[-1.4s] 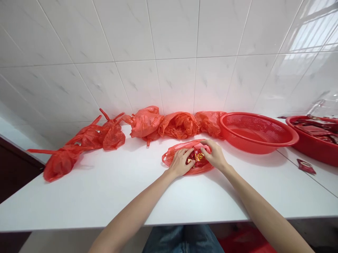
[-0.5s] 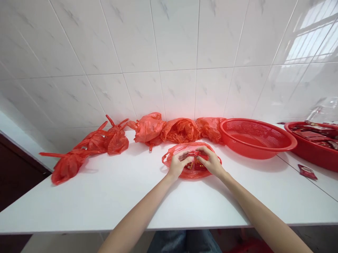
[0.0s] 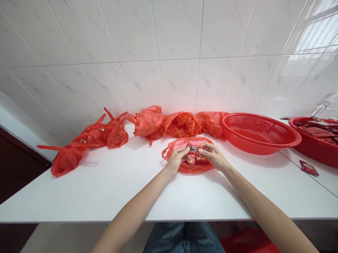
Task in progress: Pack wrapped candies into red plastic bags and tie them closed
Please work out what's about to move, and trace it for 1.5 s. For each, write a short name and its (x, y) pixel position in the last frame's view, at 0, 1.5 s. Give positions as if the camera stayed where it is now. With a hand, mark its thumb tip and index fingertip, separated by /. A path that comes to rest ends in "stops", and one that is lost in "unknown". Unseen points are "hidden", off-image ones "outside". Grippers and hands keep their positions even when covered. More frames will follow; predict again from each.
red candy packets with gold print: (195, 153) (190, 158)
left hand: (191, 147)/(191, 157) (180, 153)/(188, 147)
right hand: (198, 150)/(200, 152) (196, 156)/(190, 149)

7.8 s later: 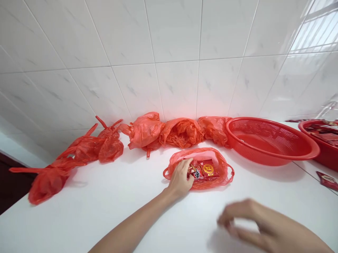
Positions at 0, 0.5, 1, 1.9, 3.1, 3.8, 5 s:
red plastic bag of candies: (199, 169) (199, 169) (202, 162) (195, 164) (205, 158) (206, 174) (199, 177)
left hand: (189, 175)/(194, 159) (173, 168)/(177, 159) (163, 148)/(168, 144) (204, 117)/(203, 109) (182, 135)/(181, 122) (207, 145)/(205, 151) (200, 146)/(201, 148)

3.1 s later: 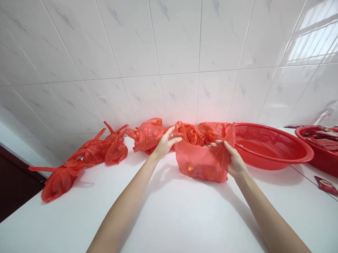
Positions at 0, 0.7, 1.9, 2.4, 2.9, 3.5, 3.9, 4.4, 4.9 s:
red plastic bag of candies: (203, 160) (204, 173) (198, 177) (195, 166) (191, 166) (207, 191) (187, 191) (107, 129) (114, 132)
left hand: (183, 139)/(182, 127) (204, 147)/(203, 152) (199, 148)/(200, 151) (182, 147)/(180, 143) (190, 143)/(188, 137) (214, 169)/(215, 155) (177, 149)/(177, 151) (102, 94)/(105, 94) unknown
right hand: (224, 141)/(217, 142) (209, 149)/(213, 160) (208, 156)/(205, 155) (215, 151)/(215, 156) (211, 152)/(210, 152) (209, 162)/(210, 161) (215, 158)/(211, 160) (199, 163)/(200, 169) (190, 174)/(191, 180)

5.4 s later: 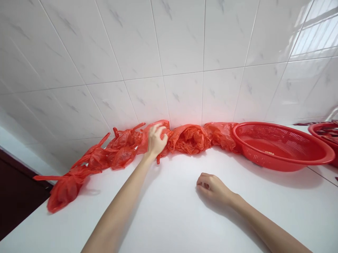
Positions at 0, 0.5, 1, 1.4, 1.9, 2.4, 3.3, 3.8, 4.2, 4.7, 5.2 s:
red plastic bag: hidden (192, 140) (192, 148) (201, 163) (199, 166) (204, 166) (205, 164) (196, 168) (210, 175) (204, 177) (205, 176)
left hand: (166, 136)/(167, 129) (202, 141)/(198, 134) (185, 136)/(186, 138) (193, 152)/(193, 150) (171, 151)/(174, 148) (186, 163)/(193, 151) (185, 163)/(189, 165) (169, 172)/(176, 159) (190, 171)/(199, 168) (179, 182)/(191, 170) (183, 190)/(197, 169)
right hand: (202, 186)/(199, 192) (200, 186)/(198, 191) (206, 171)/(203, 161) (207, 166)/(206, 165) (219, 156)/(216, 156) (218, 171)/(208, 163) (211, 162)/(211, 165) (209, 183)/(202, 165) (211, 188)/(208, 161) (220, 187)/(217, 177) (215, 180)/(211, 171)

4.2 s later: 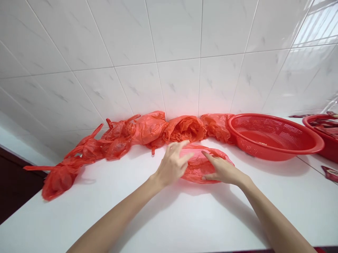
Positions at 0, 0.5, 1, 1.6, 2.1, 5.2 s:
red plastic bag: (202, 164) (197, 167) (198, 166) (200, 165) (204, 166) (209, 165)
left hand: (183, 161)/(191, 158) (172, 172)/(185, 161) (176, 179)/(190, 159) (184, 167)/(186, 166) (186, 171)/(189, 168) (187, 167)/(187, 169)
right hand: (202, 177)/(201, 152) (211, 176)/(209, 167) (207, 169)/(204, 161) (211, 172)/(212, 163) (218, 174)/(219, 167) unknown

